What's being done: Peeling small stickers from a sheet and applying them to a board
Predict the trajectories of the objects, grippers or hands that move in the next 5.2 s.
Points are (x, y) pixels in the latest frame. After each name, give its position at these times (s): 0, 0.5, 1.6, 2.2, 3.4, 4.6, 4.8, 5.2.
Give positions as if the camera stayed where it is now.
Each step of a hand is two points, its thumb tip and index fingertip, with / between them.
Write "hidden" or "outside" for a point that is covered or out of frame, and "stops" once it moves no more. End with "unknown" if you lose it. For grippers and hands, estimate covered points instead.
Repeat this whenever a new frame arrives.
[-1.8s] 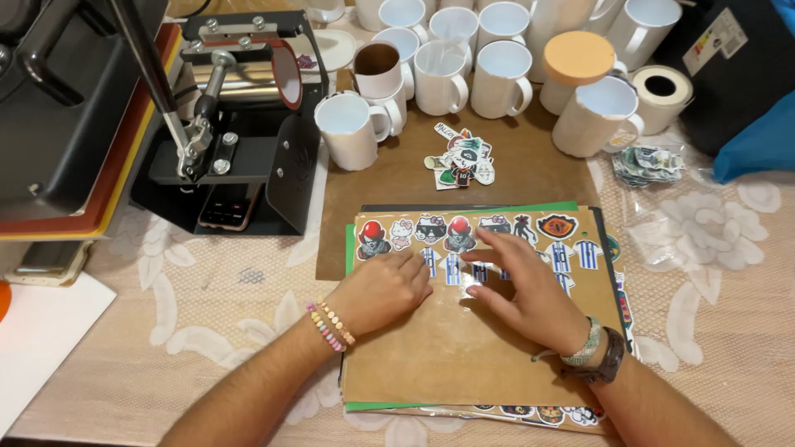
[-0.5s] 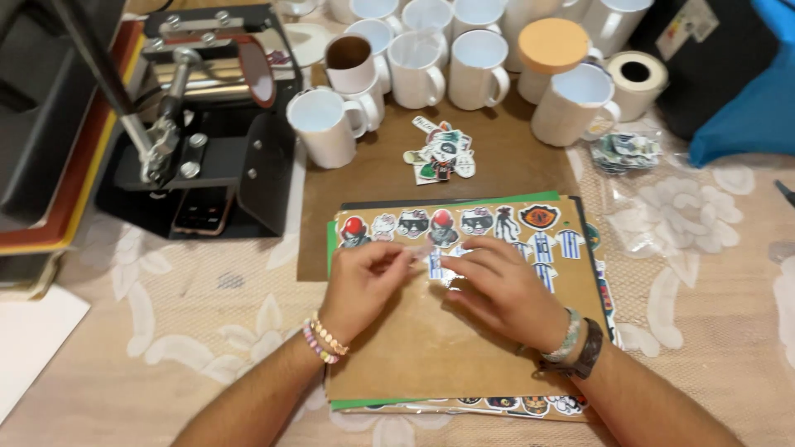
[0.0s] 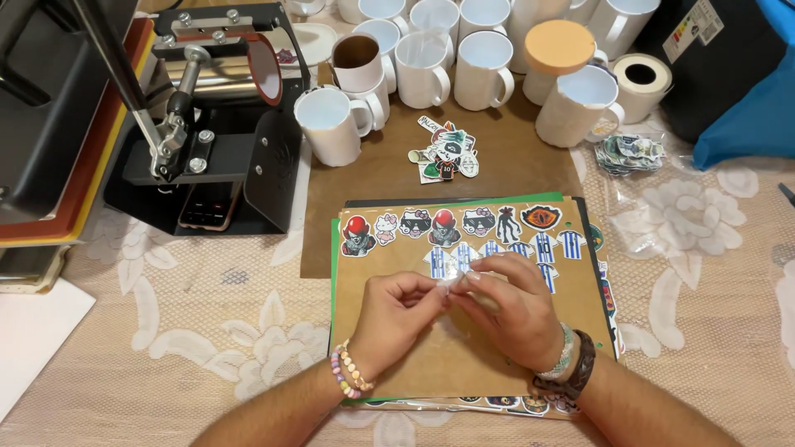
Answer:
blue striped jersey sticker: (448, 287) (445, 291) (444, 295) (438, 166) (433, 155) stops
left hand: (451, 295)/(450, 292) (446, 298)/(448, 304) (446, 300)/(443, 309) (439, 180)/(433, 183) (475, 225)/(474, 213) (479, 234)/(461, 235) (480, 237)/(465, 233) (428, 288)/(423, 283)
right hand: (454, 295)/(474, 280) (455, 297)/(462, 285) (461, 298)/(469, 265) (492, 260)/(512, 233) (487, 257)/(522, 208) (481, 265)/(485, 226) (484, 262)/(503, 208) (475, 260)/(490, 206)

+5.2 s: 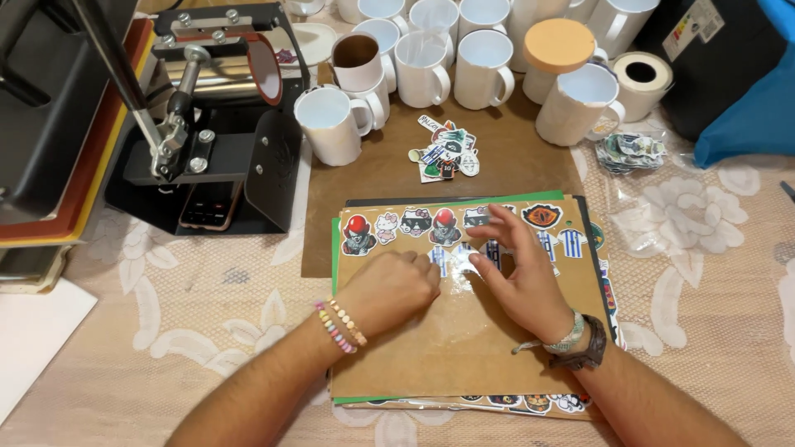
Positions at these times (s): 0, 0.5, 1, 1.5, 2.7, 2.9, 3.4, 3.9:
blue striped jersey sticker: (440, 261) (437, 254) (441, 249) (444, 254) (440, 146) stops
left hand: (428, 287)/(422, 282) (428, 273)/(430, 267) (425, 266)/(428, 260) (436, 253)/(438, 257) (430, 246)/(433, 246) (432, 264)/(433, 262) (424, 255)/(425, 254) (434, 249)/(453, 228)
right hand: (474, 258)/(489, 204) (462, 272)/(465, 216) (457, 276)/(462, 216) (470, 268)/(489, 230) (471, 266)/(469, 217) (467, 268)/(465, 218) (468, 267)/(466, 219) (467, 268)/(468, 236)

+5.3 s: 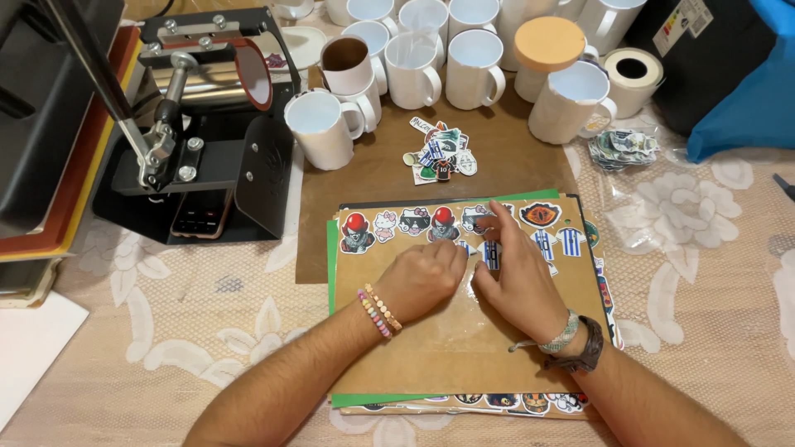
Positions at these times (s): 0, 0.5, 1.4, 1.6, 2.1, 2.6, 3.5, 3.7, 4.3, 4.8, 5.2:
blue striped jersey sticker: (465, 250) (461, 245) (462, 243) (451, 197) (436, 149) stops
left hand: (453, 263)/(454, 255) (451, 241)/(454, 248) (452, 245)/(456, 248) (439, 201)/(447, 198) (451, 169)/(456, 153) (474, 228)/(477, 222) (475, 227)/(469, 226) (478, 230)/(472, 228) (489, 271)/(490, 259) (486, 265)/(487, 252) (480, 240)/(472, 240)
right hand: (485, 267)/(492, 201) (473, 258)/(488, 220) (511, 236)/(528, 206) (497, 241)/(529, 205) (499, 240)/(534, 206) (488, 253)/(520, 208) (487, 264)/(485, 222) (502, 254)/(522, 200) (541, 222)/(567, 190) (523, 235)/(545, 191) (521, 235)/(548, 191)

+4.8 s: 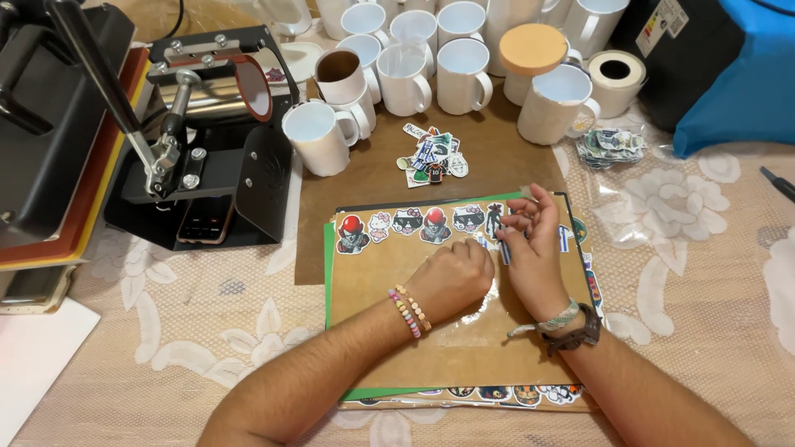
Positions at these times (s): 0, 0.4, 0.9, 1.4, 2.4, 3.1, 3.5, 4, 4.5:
blue striped jersey sticker: (481, 245) (474, 240) (468, 235) (471, 239) (423, 142) (427, 152) stops
left hand: (476, 263)/(477, 251) (469, 239)/(461, 240) (467, 234)/(473, 235) (469, 240)/(476, 242) (424, 155)/(426, 148) (475, 221)/(473, 213) (471, 218)/(461, 211) (484, 236)/(480, 230) (511, 262)/(510, 254)
right hand: (512, 234)/(532, 190) (509, 234)/(534, 190) (473, 241)/(507, 190) (486, 235)/(506, 198) (499, 232)/(529, 186) (493, 236)/(523, 185) (482, 250)/(484, 204) (537, 219)/(563, 178) (604, 201)/(596, 182)

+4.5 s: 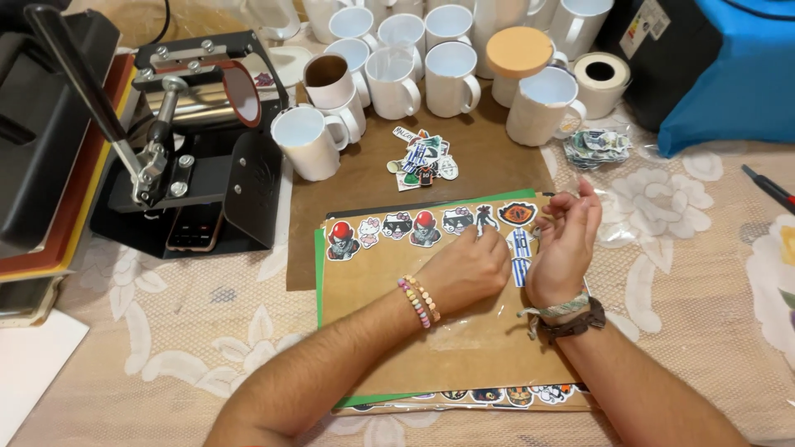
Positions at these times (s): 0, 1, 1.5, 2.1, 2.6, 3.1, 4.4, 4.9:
blue striped jersey sticker: (520, 271) (529, 265) (531, 266) (489, 209) (438, 148) (421, 157) stops
left hand: (499, 265)/(499, 256) (522, 281)/(518, 274) (519, 278)/(519, 268) (479, 208)/(483, 211) (440, 156)/(436, 154) (445, 179)/(453, 158) (457, 298)/(462, 287) (458, 301)/(459, 288)
right hand: (589, 202)/(582, 184) (583, 182)/(552, 179) (589, 183)/(559, 179) (507, 209)/(554, 169) (527, 229)/(535, 167) (511, 288)/(493, 231) (528, 259)/(531, 206) (515, 266)/(502, 242)

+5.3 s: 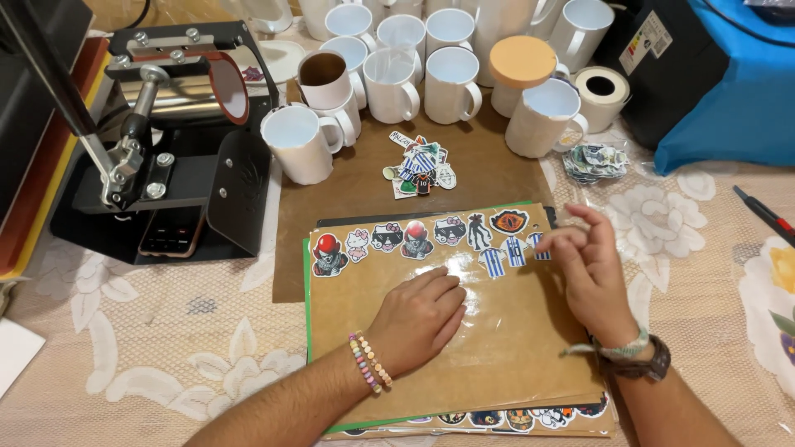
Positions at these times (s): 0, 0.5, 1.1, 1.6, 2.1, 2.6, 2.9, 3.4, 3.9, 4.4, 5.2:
blue striped jersey sticker: (493, 262) (493, 262) (493, 262) (493, 262) (493, 262) (498, 253) (495, 256) (498, 252) (501, 251) (502, 259) (420, 155)
left hand: (462, 309)/(460, 297) (456, 299)/(459, 290) (455, 294)/(456, 281) (457, 290)/(451, 258) (482, 304)/(477, 292) (495, 275)/(487, 272) (504, 289)/(491, 280) (484, 273)/(485, 269) (491, 250)/(497, 255) (499, 262)/(507, 261) (405, 162)/(410, 157)
right hand: (559, 241)/(566, 212) (509, 301)/(487, 249) (534, 278)/(483, 259) (509, 301)/(465, 276) (505, 307)/(530, 197) (502, 311)/(524, 212) (506, 309)/(522, 211) (504, 311)/(523, 211) (507, 272)/(546, 232) (514, 262)/(537, 228) (539, 245)/(592, 205)

